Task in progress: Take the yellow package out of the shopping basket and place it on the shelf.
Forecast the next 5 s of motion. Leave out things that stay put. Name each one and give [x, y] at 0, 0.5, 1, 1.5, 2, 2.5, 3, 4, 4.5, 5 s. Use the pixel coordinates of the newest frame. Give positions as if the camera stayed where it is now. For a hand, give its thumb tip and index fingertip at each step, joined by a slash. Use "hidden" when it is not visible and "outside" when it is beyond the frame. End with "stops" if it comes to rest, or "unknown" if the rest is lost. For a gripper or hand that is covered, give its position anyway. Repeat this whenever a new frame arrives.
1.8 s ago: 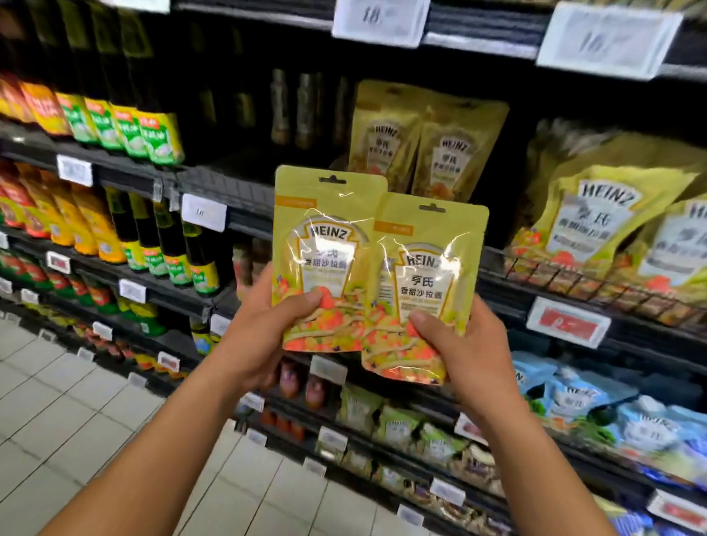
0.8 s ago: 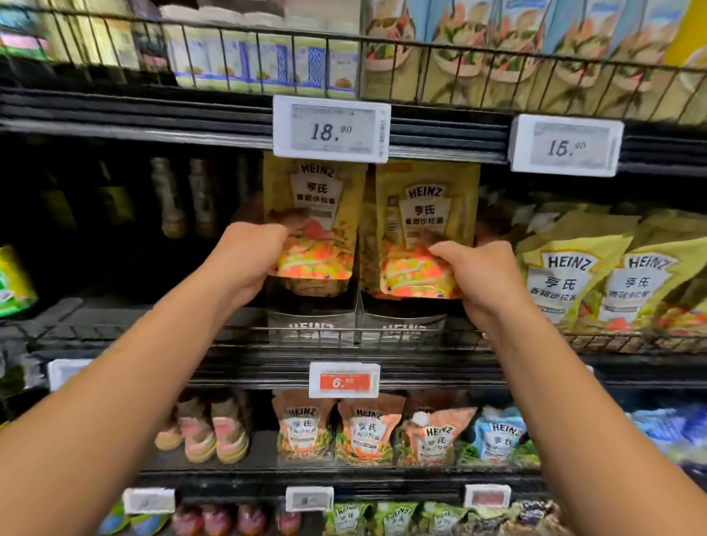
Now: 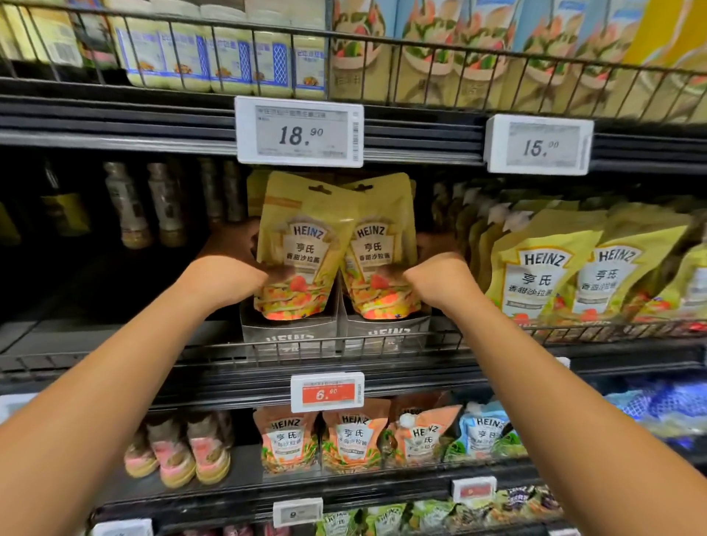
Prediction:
yellow Heinz salad dressing pouch: [303, 248] [288, 251] [293, 246] [291, 251] [287, 252] [294, 257] hidden hidden hidden hidden
left hand: [298, 276]/[289, 233] [284, 263]/[277, 230] [288, 251]/[280, 235] [287, 256]/[274, 231] [272, 252]/[236, 212] [368, 313]/[366, 304] [664, 469]/[674, 468] outside outside outside
right hand: [395, 267]/[403, 261] [384, 258]/[390, 253] [383, 256]/[386, 248] [389, 256]/[399, 240] [414, 272]/[436, 244] [465, 332]/[469, 327] outside outside outside outside

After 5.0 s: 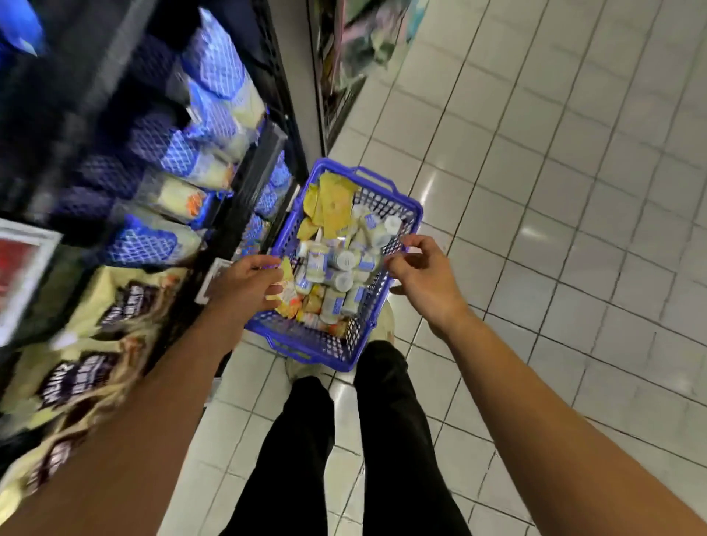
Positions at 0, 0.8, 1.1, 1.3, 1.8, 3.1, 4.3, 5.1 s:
yellow Heinz salad dressing pouch: [287, 290] [278, 287] [286, 287] [287, 286] [290, 286] [323, 257] [305, 267] [129, 463]
yellow Heinz salad dressing pouch: [337, 203] [334, 196] [338, 195] [343, 192] [345, 228] [356, 264] [354, 270] [315, 341]
left hand: [279, 270]/[280, 263] [297, 287]/[285, 297] [295, 291]/[265, 305] [296, 291]/[279, 309] [305, 297]/[295, 287] [320, 268]/[341, 265] [309, 290]/[307, 268] [182, 528]/[130, 458]
right hand: [386, 256]/[395, 242] [321, 230]/[340, 215] [321, 228]/[344, 210] [327, 227]/[338, 214] [336, 243]/[334, 242] [352, 267]/[344, 265] [346, 278]/[343, 272] [336, 416]/[299, 334]

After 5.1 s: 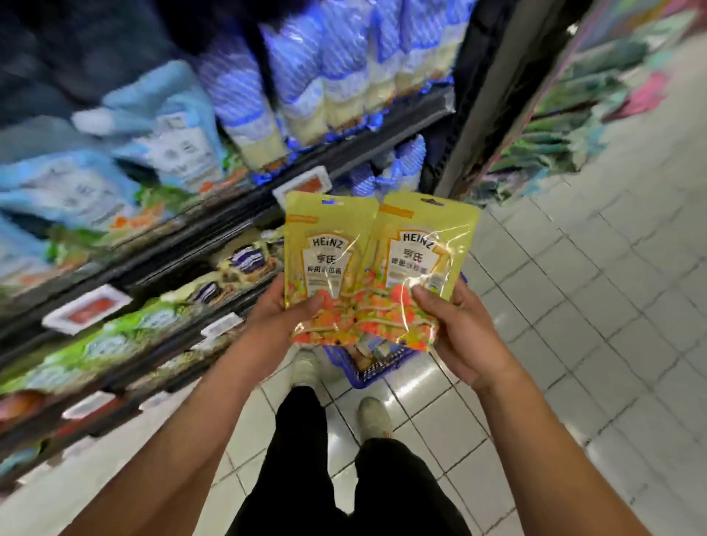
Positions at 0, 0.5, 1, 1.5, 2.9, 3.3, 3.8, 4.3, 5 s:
yellow Heinz salad dressing pouch: [326, 269] outside hidden hidden hidden hidden hidden hidden hidden
yellow Heinz salad dressing pouch: [414, 269] [86, 379] hidden hidden hidden hidden hidden hidden hidden
left hand: [327, 302]/[321, 271] outside unknown
right hand: [411, 291]/[407, 266] [142, 405]/[134, 356] outside unknown

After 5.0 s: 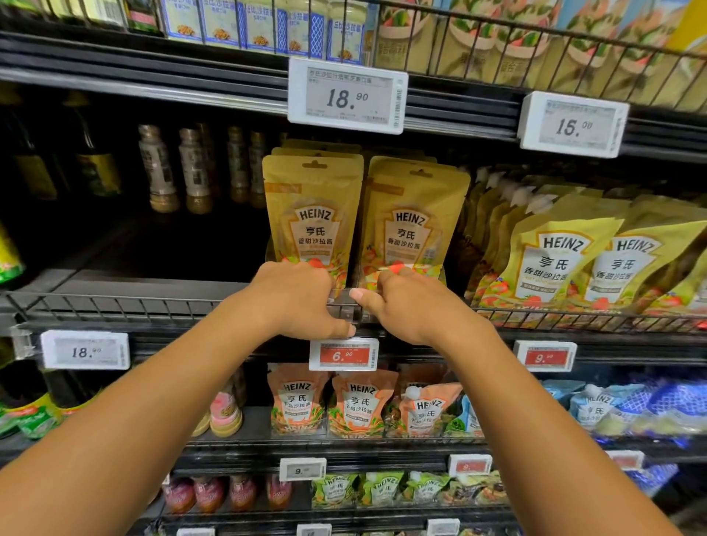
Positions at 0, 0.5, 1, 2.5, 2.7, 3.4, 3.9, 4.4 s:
left hand: [358, 322]/[316, 305] [359, 323]/[332, 295] [359, 299]/[360, 279] outside outside outside outside outside
right hand: [351, 287]/[381, 294] [350, 288]/[384, 295] [360, 291]/[367, 279] outside outside outside outside outside

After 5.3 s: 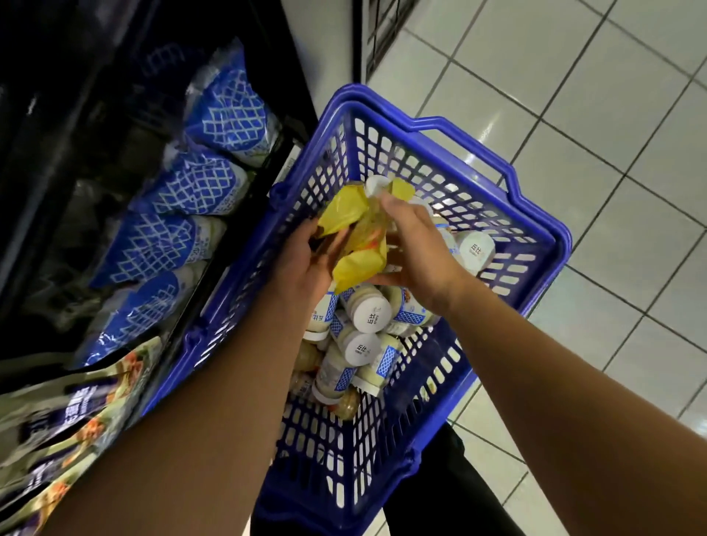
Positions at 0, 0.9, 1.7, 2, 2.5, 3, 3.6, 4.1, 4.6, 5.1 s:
yellow Heinz salad dressing pouch: [341, 213] [352, 322] hidden hidden hidden hidden hidden hidden hidden hidden
yellow Heinz salad dressing pouch: [370, 238] [428, 320] hidden hidden hidden hidden hidden hidden hidden hidden
left hand: [324, 221]/[328, 218] [351, 351]/[350, 309] unknown
right hand: [374, 197]/[374, 218] [411, 362]/[406, 326] unknown

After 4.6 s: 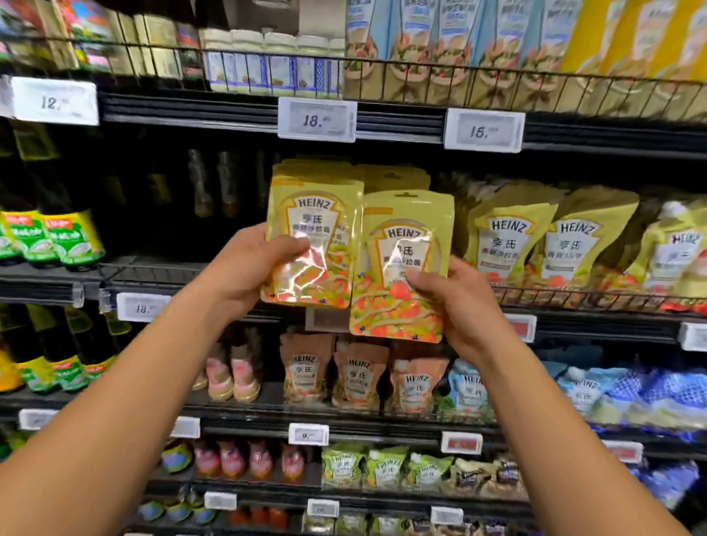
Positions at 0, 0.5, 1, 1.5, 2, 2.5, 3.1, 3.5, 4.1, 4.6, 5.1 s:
yellow Heinz salad dressing pouch: [313, 241] [299, 198] [310, 210] [314, 221] [312, 233] [312, 233] [316, 231] [316, 231] [316, 231] hidden hidden
yellow Heinz salad dressing pouch: [402, 265] [401, 209] [389, 208] [380, 220] [387, 229] [386, 230] [383, 230] [383, 230] [383, 230] hidden hidden
left hand: [304, 244]/[313, 234] [300, 205]/[298, 195] [309, 228]/[305, 211] [312, 242]/[304, 231] [309, 252]/[300, 236] [309, 251]/[292, 227] [282, 220]/[261, 202] [289, 229]/[281, 215] [460, 295]/[463, 290] [698, 451]/[702, 446] outside
right hand: [404, 277]/[405, 263] [397, 226]/[402, 214] [384, 224]/[393, 208] [379, 242]/[391, 229] [392, 242]/[402, 231] [394, 245]/[405, 235] [399, 258]/[422, 237] [414, 273]/[427, 260] [552, 357]/[557, 352] outside outside

